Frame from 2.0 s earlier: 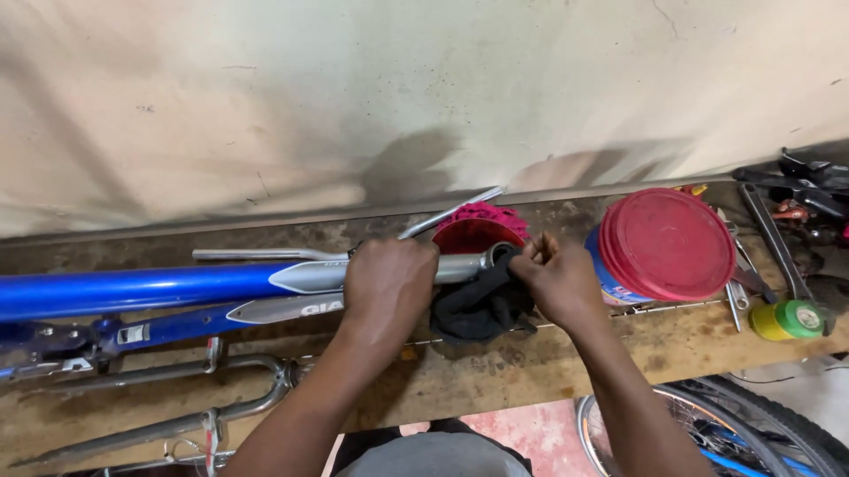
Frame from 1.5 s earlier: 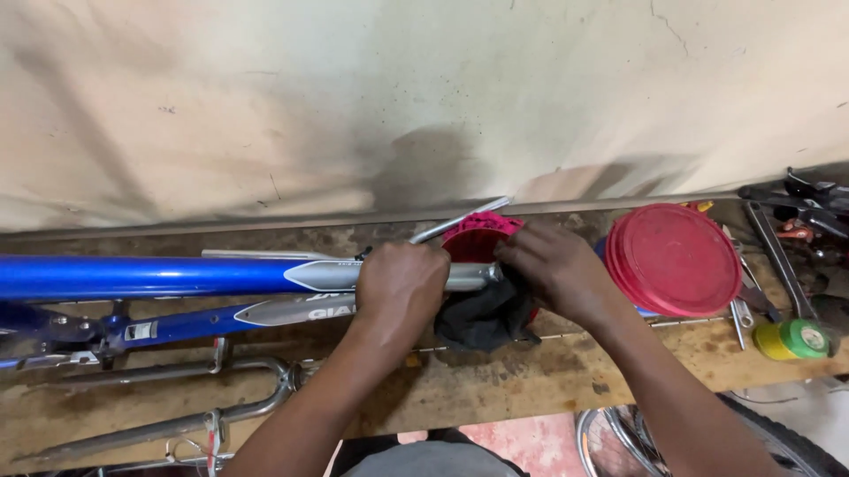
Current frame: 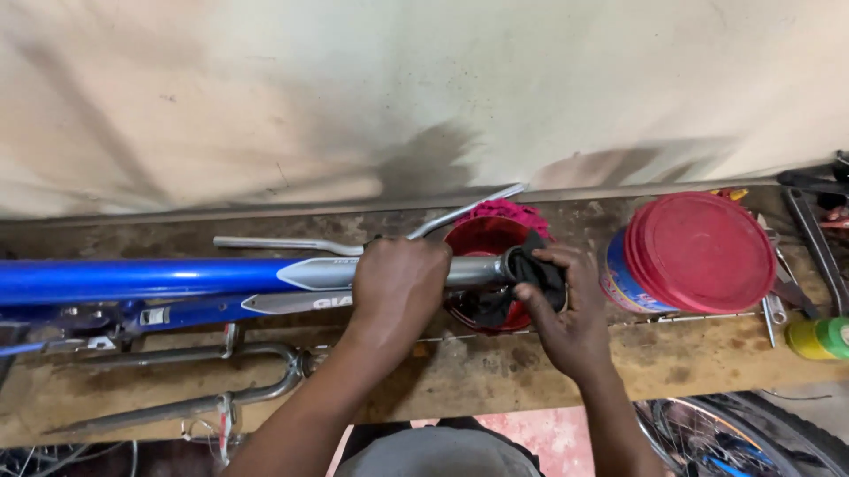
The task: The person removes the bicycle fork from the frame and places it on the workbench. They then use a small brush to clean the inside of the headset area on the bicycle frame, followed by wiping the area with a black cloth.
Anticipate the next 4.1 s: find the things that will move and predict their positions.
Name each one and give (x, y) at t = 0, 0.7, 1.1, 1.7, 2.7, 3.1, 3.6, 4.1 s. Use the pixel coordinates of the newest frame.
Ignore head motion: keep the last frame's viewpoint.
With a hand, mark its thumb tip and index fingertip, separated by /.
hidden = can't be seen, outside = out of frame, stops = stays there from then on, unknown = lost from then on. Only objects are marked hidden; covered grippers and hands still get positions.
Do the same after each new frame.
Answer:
black cloth: (524, 281) (519, 277) (552, 284) (532, 266) (551, 279) (526, 270) (529, 266) (532, 315)
right hand: (521, 284)/(539, 253) (501, 278)/(514, 274) (559, 272)/(562, 256) (525, 262)/(518, 251) (543, 288)/(536, 270) (531, 285)/(512, 271) (540, 287)/(535, 274) (523, 284)/(506, 277)

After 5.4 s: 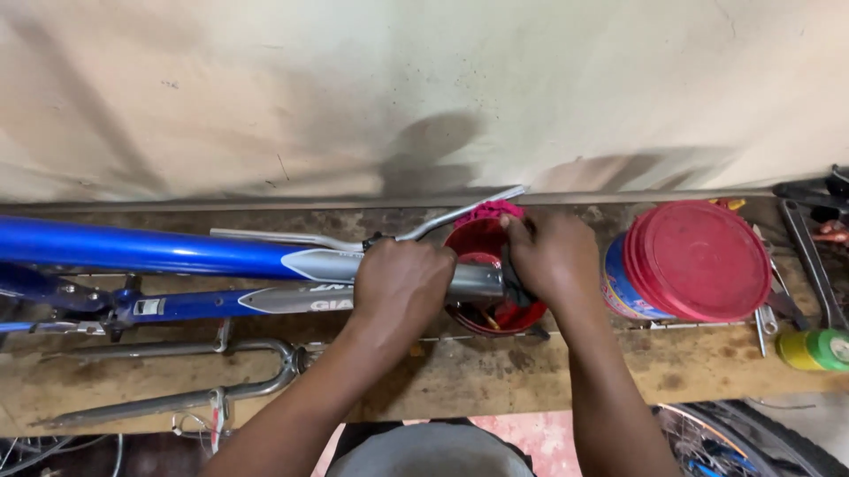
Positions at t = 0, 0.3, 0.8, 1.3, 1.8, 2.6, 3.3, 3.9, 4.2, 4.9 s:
blue and silver bicycle frame: (281, 261) (282, 267) (279, 283) (281, 276) (283, 290) (275, 278) stops
black cloth: (515, 278) (536, 285) (536, 276) (533, 275) (532, 278) (531, 265) (605, 302) (570, 304) (543, 259) (576, 308)
left hand: (426, 269)/(431, 286) (420, 277)/(423, 292) (428, 265)/(431, 275) (424, 260)/(427, 276) (431, 261)/(431, 279) (428, 262)/(431, 277) (427, 271)/(427, 286) (422, 270)/(428, 267) stops
right hand: (511, 222)/(523, 242) (557, 238)/(560, 258) (515, 288)/(525, 261) (517, 295)/(528, 260) (511, 289)/(535, 274) (518, 286)/(526, 253) (615, 277)/(606, 273) (567, 295)/(566, 282) (535, 283)/(537, 267) (586, 287)/(582, 281)

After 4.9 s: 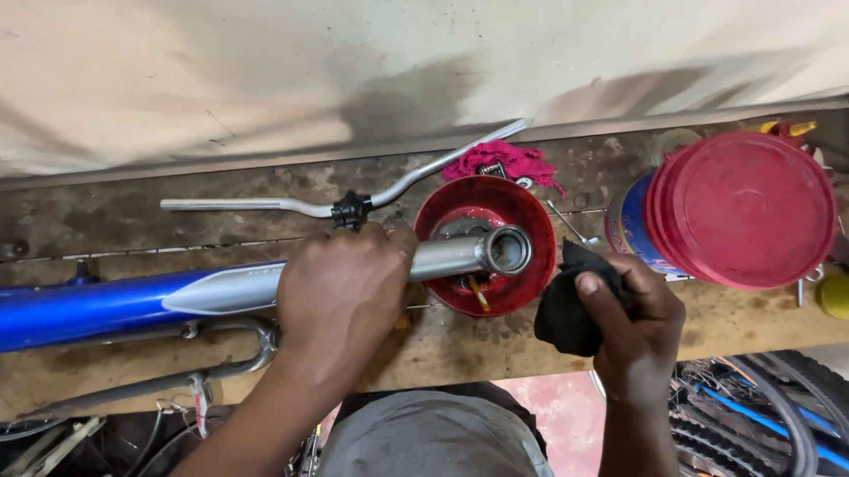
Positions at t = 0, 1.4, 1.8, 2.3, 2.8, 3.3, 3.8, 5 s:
blue and silver bicycle frame: (175, 302) (187, 294) (178, 304) (177, 333) (187, 355) (192, 362) (182, 366) (187, 373)
black cloth: (574, 305) (529, 296) (603, 310) (583, 282) (613, 302) hidden hidden (579, 344)
left hand: (380, 250)/(387, 250) (389, 257)/(384, 285) (379, 269)/(388, 284) (405, 281)/(389, 286) (385, 290)/(392, 299) (388, 291)/(393, 293) (391, 302)/(395, 293) (384, 291)/(392, 288)
right hand: (588, 280)/(584, 268) (523, 302)/(508, 285) (576, 295)/(586, 287) (610, 296)/(602, 281) (622, 311)/(654, 321) (543, 313)/(519, 290) (530, 317)/(523, 297) (572, 321)/(578, 289)

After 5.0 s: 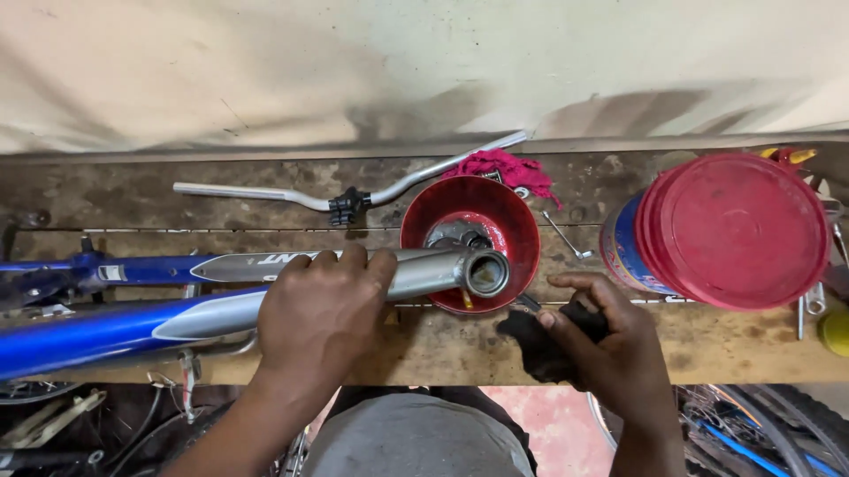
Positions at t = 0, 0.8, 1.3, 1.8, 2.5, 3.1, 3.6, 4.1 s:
blue and silver bicycle frame: (166, 327) outside outside outside (125, 324) (172, 294) (175, 285) (185, 281)
black cloth: (550, 342) (486, 341) (440, 348) (463, 360) (489, 362) hidden hidden hidden
left hand: (363, 273)/(371, 271) (311, 316)/(299, 275) (234, 323)/(228, 246) (301, 320)/(298, 262) (348, 243)/(349, 236) (372, 244)/(368, 258) (361, 258)/(370, 258) (365, 259)/(373, 265)
right hand: (545, 319)/(554, 289) (447, 328)/(446, 274) (399, 337)/(399, 287) (443, 327)/(449, 286) (482, 330)/(487, 294) (508, 299)/(487, 257) (497, 298)/(511, 285) (488, 298)/(513, 287)

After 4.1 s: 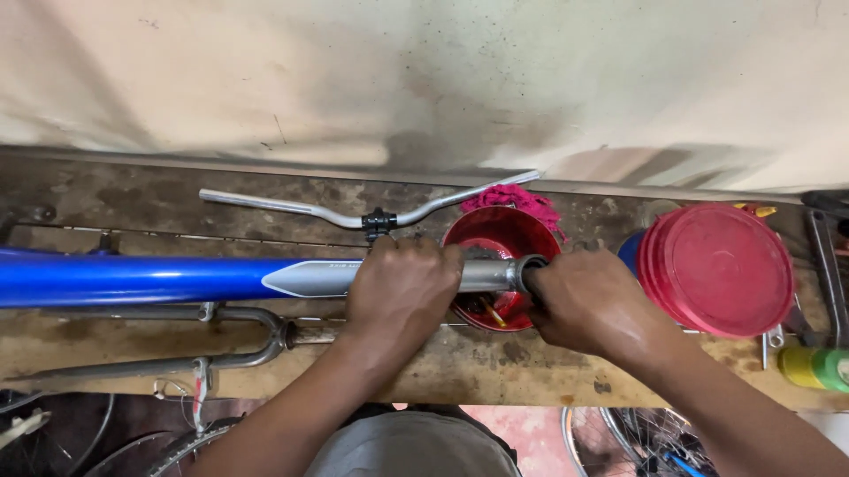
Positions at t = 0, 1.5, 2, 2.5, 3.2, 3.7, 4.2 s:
black cloth: hidden (549, 344) hidden hidden hidden (605, 336) (567, 313)
right hand: (536, 312)/(555, 303) (523, 324)/(547, 312) (530, 315)/(553, 310) (523, 312)/(546, 305) (522, 313)/(549, 304) (615, 295)/(613, 269) (603, 307)/(602, 309)

